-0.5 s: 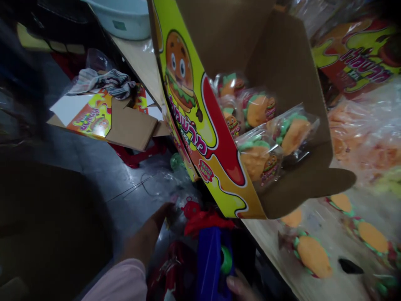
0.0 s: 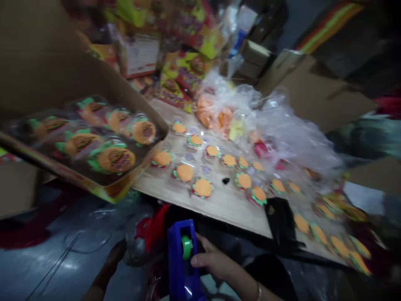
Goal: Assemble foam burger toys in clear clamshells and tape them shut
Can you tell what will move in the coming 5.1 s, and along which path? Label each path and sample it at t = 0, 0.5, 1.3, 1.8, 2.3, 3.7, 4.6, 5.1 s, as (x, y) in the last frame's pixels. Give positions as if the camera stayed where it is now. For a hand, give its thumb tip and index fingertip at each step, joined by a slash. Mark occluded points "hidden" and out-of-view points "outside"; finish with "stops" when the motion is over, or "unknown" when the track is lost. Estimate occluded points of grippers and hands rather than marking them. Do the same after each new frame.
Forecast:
blue tape dispenser: (184, 259) (250, 219) (245, 215) stops
green tape roll: hidden (141, 256) (226, 238) (223, 229) (274, 215) (370, 264) (310, 232) (296, 257)
small black tape spool core: (226, 181) (226, 181) (226, 181) (226, 177) (283, 194) hidden hidden hidden
left hand: (131, 244)/(126, 242) (136, 243)/(142, 246) (221, 221)/(233, 223) (219, 212)/(230, 214) (272, 199)/(275, 204) (393, 278)/(366, 256) (315, 213)/(300, 214) (297, 232)/(284, 234)
right hand: (194, 267)/(185, 235) (254, 223)/(245, 208) (257, 209)/(251, 208) (233, 181)/(228, 179) (295, 203)/(286, 193) (376, 283)/(381, 274) (372, 269)/(361, 259) (362, 288)/(351, 279)

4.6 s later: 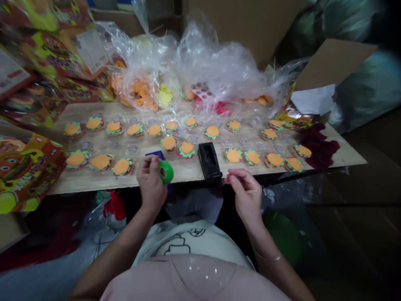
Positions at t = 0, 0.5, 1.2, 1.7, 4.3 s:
green tape roll: (165, 172) (160, 195) (147, 235) (194, 217) hidden
left hand: (160, 156)/(158, 162) (155, 177)/(154, 182) (141, 212)/(142, 215) (202, 197)/(199, 204) (135, 277)/(134, 270)
right hand: (230, 176)/(227, 172) (252, 190)/(252, 186) (211, 240)/(207, 233) (197, 231)/(188, 207) (155, 236)/(158, 238)

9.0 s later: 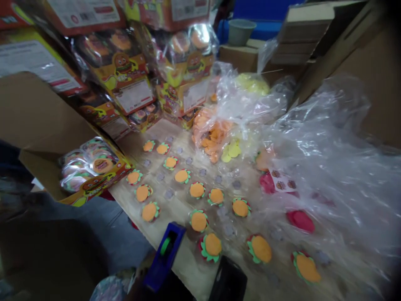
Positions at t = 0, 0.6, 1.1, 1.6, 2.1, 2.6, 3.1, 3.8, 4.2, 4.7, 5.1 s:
green tape roll: hidden hidden (187, 297) (186, 300) outside outside outside outside outside outside outside

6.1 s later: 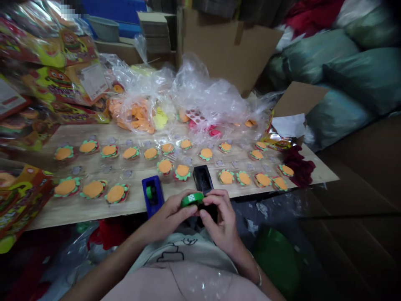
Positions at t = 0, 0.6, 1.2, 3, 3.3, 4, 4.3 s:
green tape roll: (192, 201) (187, 205) (188, 209) (194, 214) (197, 213) (198, 209) (199, 208)
left hand: (196, 207)/(202, 202) (181, 199)/(188, 200) unknown
right hand: (201, 213)/(201, 203) (190, 217)/(196, 214) (193, 219)/(194, 214) (199, 216)/(196, 215) (200, 211)/(198, 214) stops

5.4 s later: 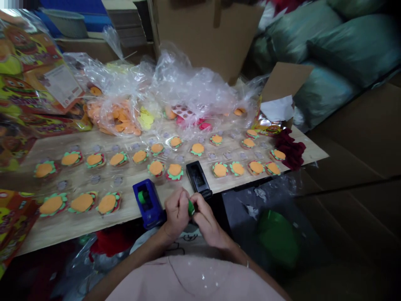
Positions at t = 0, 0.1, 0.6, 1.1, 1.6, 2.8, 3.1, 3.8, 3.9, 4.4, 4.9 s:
green tape roll: (190, 208) (191, 207) (190, 211) (191, 212) (191, 211) (188, 203) (184, 201) (191, 207) (191, 205) (198, 214) (198, 213)
left hand: (184, 194)/(188, 205) (185, 195)/(189, 205) (183, 196)/(187, 206) (183, 198)/(188, 207) (183, 195)/(188, 204) (180, 180)/(191, 194) unknown
right hand: (194, 212)/(190, 211) (195, 209)/(190, 211) (194, 212)/(192, 211) (195, 214)/(198, 217) (195, 211)/(196, 213) (194, 215)/(194, 205) (185, 218)/(186, 196) (193, 224)/(195, 215) (194, 221)/(200, 212) (205, 204)/(207, 212) (211, 209)/(214, 217)

